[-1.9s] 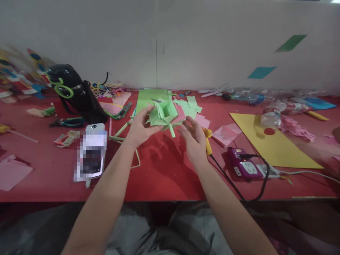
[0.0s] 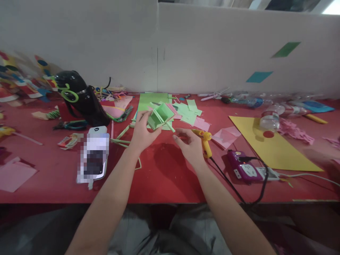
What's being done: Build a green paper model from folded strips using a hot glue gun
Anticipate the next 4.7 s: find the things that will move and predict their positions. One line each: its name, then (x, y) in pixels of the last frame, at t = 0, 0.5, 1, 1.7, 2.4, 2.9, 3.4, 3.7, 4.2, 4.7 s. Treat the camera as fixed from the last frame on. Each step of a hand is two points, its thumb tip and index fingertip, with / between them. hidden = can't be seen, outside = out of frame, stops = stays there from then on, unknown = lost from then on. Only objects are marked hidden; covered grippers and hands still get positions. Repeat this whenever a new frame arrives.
green folded paper wheel with axle: (160, 116) (156, 113) (156, 114) (161, 116) (161, 117) (158, 116) (161, 115) (162, 119) (162, 122) (162, 123)
yellow hot glue gun: (205, 139) (205, 139) (205, 139) (205, 139) (205, 139) (205, 139) (205, 139) (202, 137) (200, 134) (192, 133)
left hand: (161, 127)/(155, 113) (158, 122)/(150, 115) (158, 123)/(151, 115) (162, 126)/(155, 117) (161, 126)/(156, 117) (160, 124)/(153, 117) (156, 122)/(152, 115) (158, 127)/(154, 118) (162, 130)/(159, 119) (164, 131)/(162, 120)
right hand: (174, 135)/(175, 131) (172, 136)/(172, 140) (170, 139)/(170, 134) (175, 131)/(174, 130) (175, 130)/(173, 129) (176, 133)/(175, 131) (203, 156)/(212, 159) (197, 145)/(206, 150) (192, 141)/(193, 142) (187, 139)/(192, 144)

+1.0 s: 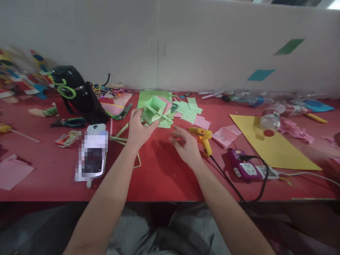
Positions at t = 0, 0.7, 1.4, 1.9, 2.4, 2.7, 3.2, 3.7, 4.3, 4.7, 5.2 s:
green folded paper wheel with axle: (156, 111) (161, 114) (160, 114) (158, 114) (161, 112) (162, 116) (161, 120) (162, 121) stops
yellow hot glue gun: (205, 137) (205, 137) (205, 137) (205, 137) (205, 137) (202, 135) (201, 132) (193, 130) (190, 130) stops
left hand: (158, 120)/(150, 112) (162, 124)/(155, 115) (161, 124)/(155, 115) (160, 122)/(153, 115) (156, 120)/(152, 112) (158, 125)/(154, 115) (162, 128)/(159, 117) (164, 129)/(162, 118) stops
right hand: (170, 137)/(170, 132) (175, 129)/(174, 128) (175, 128)/(173, 127) (176, 131)/(175, 129) (203, 154)/(212, 158) (197, 143)/(206, 149) (192, 139)/(193, 141) (187, 137)/(192, 142) stops

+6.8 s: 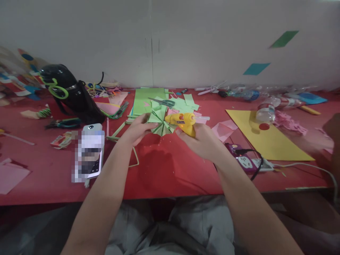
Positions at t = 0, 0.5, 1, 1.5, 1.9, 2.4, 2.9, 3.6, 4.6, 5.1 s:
yellow hot glue gun: (183, 122) (183, 122) (184, 121) (186, 119) (188, 118) (184, 120) (183, 120) (183, 121) (190, 118) (194, 126)
left hand: (161, 124)/(156, 118) (161, 125)/(156, 119) (160, 124)/(154, 118) (160, 122)/(155, 119) (158, 118)/(156, 118) (159, 117)/(158, 118) (160, 117)/(159, 119) (161, 118)/(160, 119) (159, 117)/(158, 119) (154, 114)/(154, 114)
right hand: (178, 131)/(185, 137) (178, 131)/(184, 136) (178, 130)/(185, 136) (179, 128)/(187, 135) (180, 128)/(190, 135) (177, 129)/(183, 137) (177, 130)/(185, 137) (177, 130)/(186, 137) (182, 128)/(190, 135) (190, 132)/(195, 134)

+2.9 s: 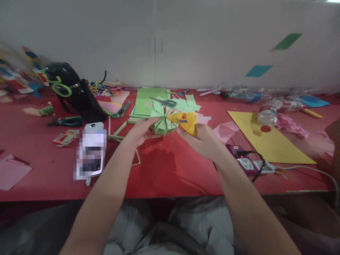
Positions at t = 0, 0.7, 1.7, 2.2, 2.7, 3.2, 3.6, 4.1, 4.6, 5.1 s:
green folded paper wheel with axle: (164, 119) (164, 120) (163, 119) (162, 114) (162, 112) (161, 113) (163, 118) (164, 119) (164, 120) (159, 120)
yellow hot glue gun: (185, 120) (186, 121) (192, 118) (196, 127) (201, 127) stops
left hand: (162, 117)/(161, 118) (163, 118)/(162, 119) (161, 117)/(160, 119) (157, 113)/(156, 114) (159, 115)/(153, 114) (157, 118)/(152, 114) (161, 121)/(157, 117) (162, 124)/(159, 117) (161, 122)/(157, 117) (157, 120)/(150, 112)
right hand: (179, 130)/(186, 138) (179, 130)/(188, 138) (184, 128)/(192, 135) (191, 133)/(197, 135) (194, 134)/(203, 136) (185, 137)/(185, 132) (173, 115)/(173, 106) (171, 119)/(174, 109) (173, 118)/(173, 110) (176, 120)/(175, 119)

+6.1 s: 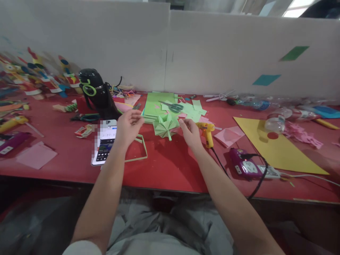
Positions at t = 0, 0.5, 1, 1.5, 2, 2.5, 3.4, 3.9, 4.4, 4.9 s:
U-shaped folded green paper strip: (144, 147) (145, 147) (161, 161) (184, 149) (184, 138) (185, 138) (184, 139) (193, 171) (178, 156) (176, 149)
U-shaped folded green paper strip: (126, 131) (126, 131) (126, 131) (126, 131) (126, 131) (140, 125) (147, 134) (146, 162) (159, 146) (155, 152)
left hand: (146, 119)/(143, 114) (135, 156)/(143, 155) (148, 184)/(165, 184) (162, 139)/(154, 115) (165, 145)/(163, 134) (146, 125)/(147, 122) (147, 127)/(148, 126) (155, 150)/(156, 150) (160, 140)/(162, 140) (139, 121)/(142, 117)
right hand: (180, 120)/(179, 123) (183, 122)/(181, 127) (157, 162)/(156, 154) (185, 144)/(185, 144) (185, 137)/(184, 134) (187, 135)/(186, 134) (186, 135)/(184, 133) (189, 153)/(186, 154) (177, 144)/(174, 145) (177, 141)/(176, 140)

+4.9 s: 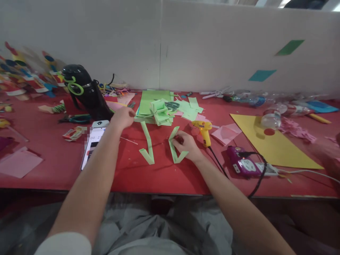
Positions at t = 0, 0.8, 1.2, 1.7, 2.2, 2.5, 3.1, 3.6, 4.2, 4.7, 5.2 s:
rolled green paper stick: hidden (145, 111) (144, 109) (172, 137) (180, 136) (173, 137) (163, 135) (158, 141) (156, 146) (157, 137) (158, 136)
rolled green paper stick: hidden hidden hidden (168, 135) (173, 135) (166, 139) (157, 151) (154, 148) (155, 148) (159, 141) (159, 138)
left hand: (133, 120)/(137, 117) (134, 119)/(138, 115) (130, 117)/(133, 115) (151, 132)/(154, 129) (161, 139)/(163, 140) (156, 139)/(158, 138) (145, 154)/(148, 149) (145, 169)/(138, 151) (147, 150)/(148, 148) (143, 141)/(142, 136) (141, 139)/(143, 134)
right hand: (174, 140)/(172, 140) (173, 140)/(173, 140) (172, 140)/(173, 140) (175, 139)/(175, 140) (178, 139)/(178, 130) (184, 131)/(184, 133) (175, 138)/(176, 137) (171, 141)/(170, 140) (172, 142)/(164, 142) (173, 138)/(171, 132) (173, 139)/(173, 132)

